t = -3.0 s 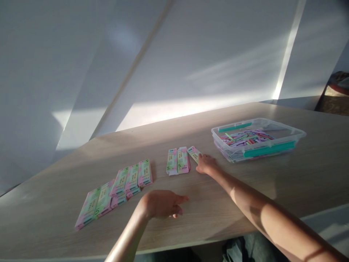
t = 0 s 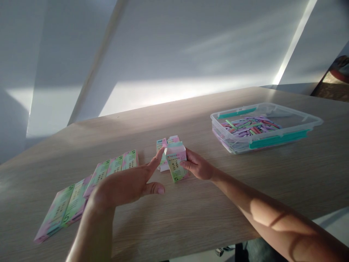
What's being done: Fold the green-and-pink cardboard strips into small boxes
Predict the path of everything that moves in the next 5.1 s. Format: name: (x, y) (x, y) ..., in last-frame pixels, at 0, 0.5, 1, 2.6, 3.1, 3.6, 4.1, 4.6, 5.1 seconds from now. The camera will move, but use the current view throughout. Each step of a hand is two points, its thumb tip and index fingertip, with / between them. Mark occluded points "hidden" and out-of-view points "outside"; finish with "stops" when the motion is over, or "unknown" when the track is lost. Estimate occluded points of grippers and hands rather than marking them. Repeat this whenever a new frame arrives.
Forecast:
green-and-pink cardboard box: (177, 162) (176, 161) (176, 163) (178, 167) (180, 170) (179, 173) stops
right hand: (180, 163)/(172, 151) (181, 165)/(171, 153) (182, 161)/(184, 144) (179, 154)/(176, 151) (178, 155)/(176, 156) (178, 160)/(175, 159) (175, 162)/(174, 162) (182, 164)/(176, 162) (183, 166)/(174, 165)

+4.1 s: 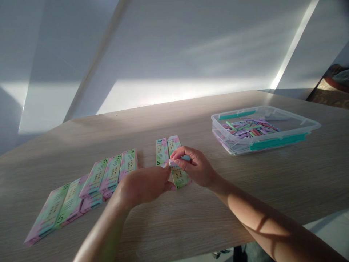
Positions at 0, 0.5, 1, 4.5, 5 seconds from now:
green-and-pink cardboard box: (180, 172) (181, 174) (182, 174) (185, 166) (181, 169)
right hand: (176, 161)/(176, 162) (184, 164)/(178, 162) (184, 165)/(176, 164) (192, 147)/(184, 150) (186, 152)/(180, 154)

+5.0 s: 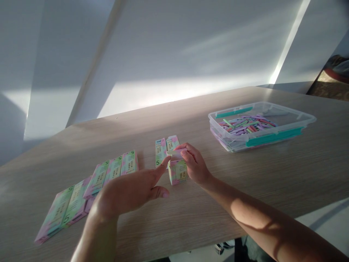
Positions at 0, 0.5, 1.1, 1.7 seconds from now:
left hand: (172, 191)/(173, 158) (168, 194)/(172, 162) (162, 193)/(170, 166) (158, 188)/(171, 169)
right hand: (182, 151)/(176, 154) (181, 154)/(174, 154) (182, 159)/(174, 154) (178, 158)/(168, 157)

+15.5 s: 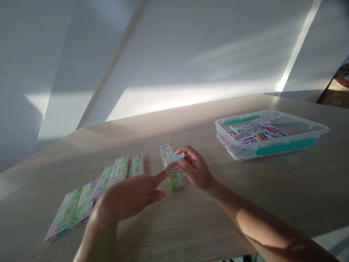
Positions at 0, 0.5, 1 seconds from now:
left hand: (166, 193)/(172, 166) (166, 199)/(169, 167) (168, 201)/(170, 162)

